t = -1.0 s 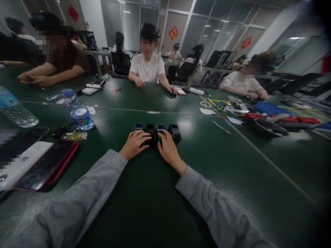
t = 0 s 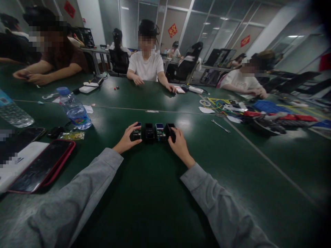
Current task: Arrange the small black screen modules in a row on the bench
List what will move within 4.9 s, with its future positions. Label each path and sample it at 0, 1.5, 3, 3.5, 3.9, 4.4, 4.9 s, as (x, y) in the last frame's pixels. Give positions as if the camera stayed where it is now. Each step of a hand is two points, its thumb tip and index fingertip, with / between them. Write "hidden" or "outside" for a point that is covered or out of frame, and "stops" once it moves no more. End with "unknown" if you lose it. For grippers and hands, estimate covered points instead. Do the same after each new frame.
black plastic module casing: (170, 132) (172, 132) (291, 209) stops
left hand: (142, 141)/(141, 127) (140, 135)/(139, 127) stops
right hand: (170, 137)/(172, 128) (180, 131)/(177, 132) (196, 156)/(200, 145) (160, 138)/(161, 127) (161, 137)/(163, 129) (164, 134)/(166, 132) (168, 132)/(166, 130)

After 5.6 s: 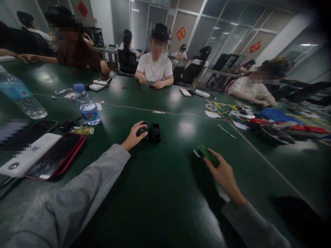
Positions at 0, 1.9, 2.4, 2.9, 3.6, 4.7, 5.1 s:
black plastic module casing: (156, 133) (156, 133) (156, 133) (156, 133) (158, 133) (161, 132) (169, 139)
green circuit board with small screen: (207, 156) hidden (191, 159) (145, 190) stops
black plastic module casing: (301, 218) hidden (189, 163) (147, 190) stops
left hand: (147, 134)/(147, 127) (145, 132)/(147, 127) (144, 130)/(147, 127) (142, 128)/(144, 125) (140, 129)/(133, 134) stops

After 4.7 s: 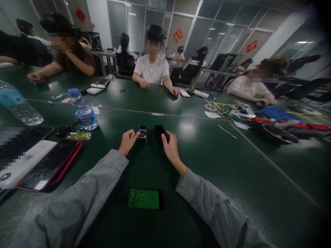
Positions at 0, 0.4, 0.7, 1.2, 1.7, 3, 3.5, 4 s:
green circuit board with small screen: (142, 134) (142, 134) (142, 134) (142, 134) (142, 134) (151, 135) stops
black plastic module casing: (161, 135) (169, 142) (189, 154) (305, 222) stops
left hand: (140, 133)/(133, 138) (140, 133)/(132, 138) (140, 133)/(133, 138) (140, 133)/(132, 138) (141, 134)/(138, 132) (145, 139)/(148, 134) (142, 137)/(145, 134) (140, 138)/(143, 137)
right hand: (165, 136)/(167, 131) (171, 145)/(174, 137) unknown

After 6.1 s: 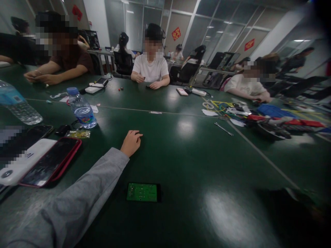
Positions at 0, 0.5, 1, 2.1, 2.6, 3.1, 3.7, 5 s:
green circuit board with small screen: hidden hidden (274, 162) (151, 142) (150, 141) hidden hidden hidden
black plastic module casing: (284, 210) (273, 183) (265, 165) (151, 144) (151, 141) (154, 137) (150, 135) (150, 133)
left hand: (139, 138)/(143, 135) (139, 138)/(144, 135) (141, 137)/(144, 134) (146, 136)/(146, 132) (145, 136)/(145, 130) (144, 137)/(145, 130) stops

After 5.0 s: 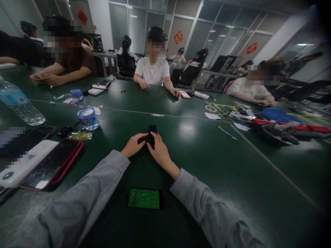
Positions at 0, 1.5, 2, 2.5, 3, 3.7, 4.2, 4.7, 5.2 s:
black plastic module casing: (152, 136) (171, 137) (171, 138) (171, 137) (171, 137) (171, 135) (159, 136) stops
green circuit board with small screen: (144, 198) (144, 198) (144, 198) (144, 198) (144, 198) (144, 198) (144, 198) (144, 198) (171, 166)
black plastic module casing: (146, 199) (146, 199) (146, 199) (146, 199) (146, 199) (146, 199) (146, 199) (146, 199) (172, 168)
left hand: (145, 141)/(149, 134) (149, 146)/(152, 137) (151, 146)/(152, 138) (149, 144)/(152, 136) (148, 140)/(150, 135) (144, 136)/(135, 141) (145, 136)/(136, 141) (149, 143)/(147, 137) (150, 145)/(148, 139)
right hand: (148, 143)/(151, 133) (169, 142)/(174, 133) (168, 143)/(170, 133) (169, 143)/(171, 134) (169, 143)/(171, 134) (169, 142)/(172, 133) (157, 144)/(159, 133) (150, 215)/(147, 174) (172, 176)/(174, 161)

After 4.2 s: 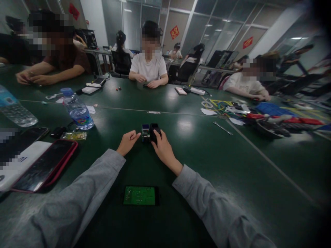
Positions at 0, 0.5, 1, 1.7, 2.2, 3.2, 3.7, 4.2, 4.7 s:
green circuit board with small screen: (140, 196) (140, 196) (167, 163) (170, 159) (179, 141) hidden hidden (166, 133) (166, 133)
black plastic module casing: (142, 196) (142, 196) (168, 164) (170, 160) (178, 143) (172, 132) (168, 135) (171, 129) (181, 135)
left hand: (140, 134)/(131, 140) (145, 140)/(142, 135) (145, 142)/(144, 137) stops
right hand: (153, 142)/(154, 130) (145, 211)/(142, 172) (167, 172)/(169, 157) (169, 167)/(173, 154) (177, 147)/(184, 140) (174, 139)/(175, 129) (168, 142)/(168, 130) (169, 137)/(173, 125) (180, 139)/(184, 130)

